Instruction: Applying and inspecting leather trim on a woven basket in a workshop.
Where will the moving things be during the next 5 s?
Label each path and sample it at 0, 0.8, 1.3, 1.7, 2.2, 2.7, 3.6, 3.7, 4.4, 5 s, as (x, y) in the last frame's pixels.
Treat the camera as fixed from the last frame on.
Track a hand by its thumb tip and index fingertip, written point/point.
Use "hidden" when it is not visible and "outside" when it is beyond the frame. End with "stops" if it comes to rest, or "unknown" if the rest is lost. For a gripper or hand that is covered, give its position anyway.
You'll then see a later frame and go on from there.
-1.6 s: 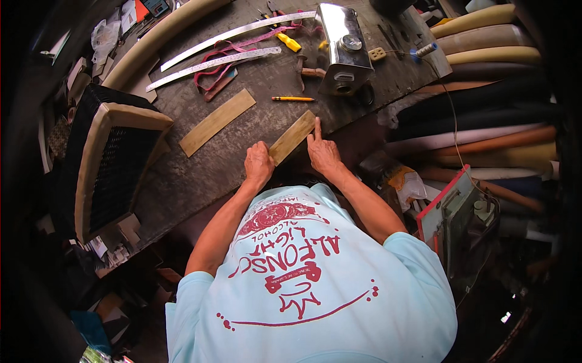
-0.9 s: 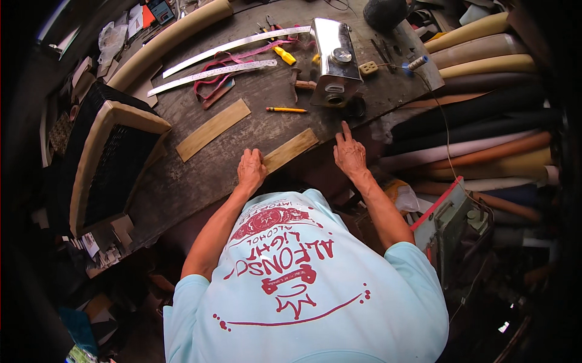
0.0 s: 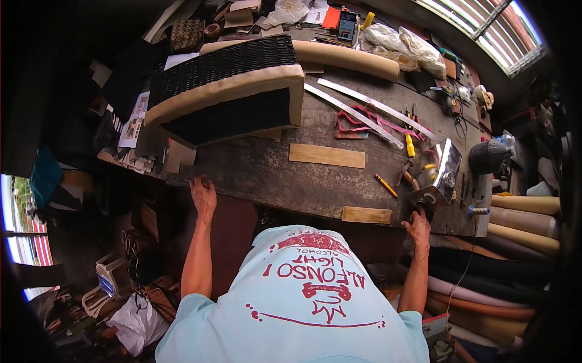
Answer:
black woven basket with tan leather trim: (223, 93) (242, 99) (245, 118) (243, 129) stops
left hand: (209, 181)/(204, 175) (172, 75)/(167, 71) (170, 84)/(165, 79) (165, 95)/(161, 87) (164, 101)/(159, 93) (164, 100)/(159, 93) stops
right hand: (404, 223)/(414, 219) (280, 84)/(276, 70) (233, 65)/(231, 56) (222, 96)/(223, 73) (220, 107)/(216, 88) (206, 113)/(211, 95) (203, 116)/(217, 99) (203, 117)/(216, 99) (217, 111)/(223, 90) (218, 111)/(228, 93)

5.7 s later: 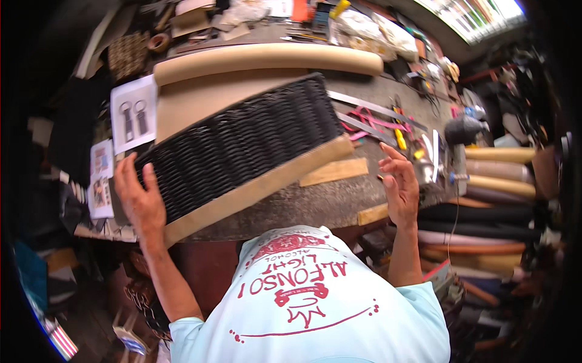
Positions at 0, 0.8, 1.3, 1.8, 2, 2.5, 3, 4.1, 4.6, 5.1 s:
black woven basket with tan leather trim: (244, 152) (224, 144) (232, 141) (217, 137) stops
left hand: (145, 165)/(132, 155) (126, 163)/(117, 152) (138, 154)/(127, 145) (142, 137)/(132, 131) stops
right hand: (383, 181)/(385, 172) (397, 203)/(406, 199) (397, 202)/(401, 198) (239, 111)/(216, 88) (230, 109)/(201, 77) (231, 114)/(214, 108) (235, 124)/(216, 119) (247, 184)/(243, 155) (258, 189)/(245, 163) (232, 167)/(232, 133)

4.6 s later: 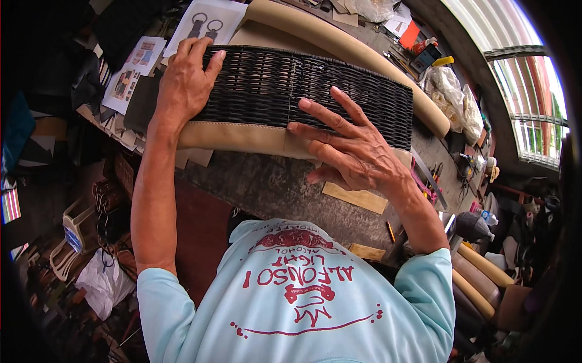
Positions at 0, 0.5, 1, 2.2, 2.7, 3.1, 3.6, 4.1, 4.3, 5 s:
black woven basket with tan leather trim: (296, 102) (295, 104) (294, 106) (297, 103) (298, 106) (294, 139) (284, 172) (251, 132) (246, 130) (252, 144)
left hand: (221, 53)/(209, 40) (221, 55)/(209, 41) (221, 57)/(209, 43) (223, 54)/(211, 40) (167, 65)/(185, 42) (109, 100)/(153, 64) (113, 115)/(138, 98) (109, 104)/(127, 88) (110, 104)/(125, 88) (119, 115)/(135, 99)
right hand: (312, 181)/(315, 149) (305, 146)/(321, 112) unknown

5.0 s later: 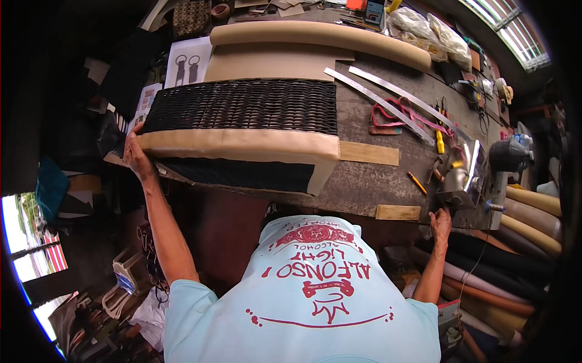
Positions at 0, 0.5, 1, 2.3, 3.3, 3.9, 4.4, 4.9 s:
black woven basket with tan leather trim: (241, 134) (232, 129) (223, 120) (223, 113) (228, 110) (228, 111) stops
left hand: (131, 135)/(141, 124) (143, 125)/(150, 116) (144, 117)/(149, 108) (149, 97)/(156, 94) (156, 87)/(164, 85) (156, 85)/(164, 81) (158, 82)/(165, 79) (160, 80)/(168, 76)
right hand: (431, 214)/(437, 216) (253, 149)/(244, 128) (231, 128)/(222, 108) (228, 113)/(218, 101) (239, 110)/(241, 108) (241, 106)/(243, 105) (246, 106)/(246, 103) (248, 109)/(245, 104)

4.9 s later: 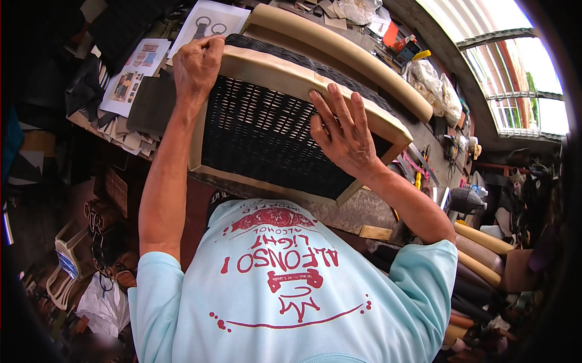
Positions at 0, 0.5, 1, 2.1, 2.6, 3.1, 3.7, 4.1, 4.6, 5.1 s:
black woven basket with tan leather trim: (291, 118) (292, 118) (297, 120) (297, 156) (260, 69) (248, 112) (253, 128) (237, 125) (226, 127) (233, 123)
left hand: (217, 39)/(221, 38) (220, 36)/(219, 39) (213, 36)/(217, 39) (366, 121)/(340, 119) outside (184, 22)/(207, 27) (160, 64)/(196, 55) (150, 62)/(168, 54) (148, 59)/(169, 54) (161, 54)/(182, 48)
right hand: (320, 125)/(324, 121) (318, 128)/(320, 122) (369, 146)/(388, 143) (360, 209)/(378, 199) (392, 225)/(397, 225) (392, 225)/(396, 229) (399, 233)/(402, 235) (377, 205)/(386, 189) (315, 181)/(319, 162) (310, 175)/(313, 157)

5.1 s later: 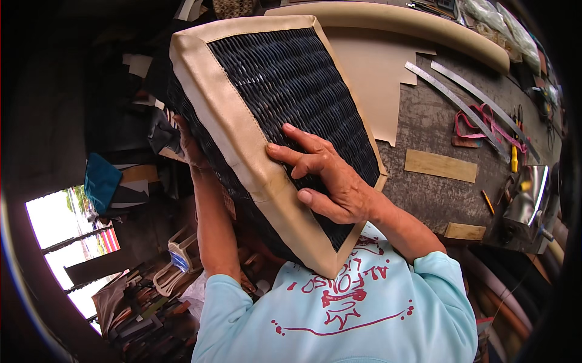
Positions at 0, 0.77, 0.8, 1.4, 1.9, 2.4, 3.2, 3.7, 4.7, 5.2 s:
black woven basket with tan leather trim: (268, 141) (272, 138) (272, 138) (272, 137) (277, 137) (271, 127) (294, 159) (284, 173) hidden hidden
left hand: (176, 117)/(199, 97) (176, 114)/(204, 92) (176, 114)/(203, 92) (178, 111)/(206, 89) (180, 111)/(207, 90) (163, 125)/(178, 110) (172, 180)/(192, 146) (173, 217)/(191, 176) unknown
right hand: (306, 192)/(297, 175) (316, 229)/(319, 193) (315, 228)/(319, 191) (302, 202)/(312, 171) (339, 227)/(350, 188) (486, 241)/(492, 243) (493, 234)/(498, 236) (451, 238)/(465, 215) (347, 259)/(349, 222) (347, 260)/(350, 221)

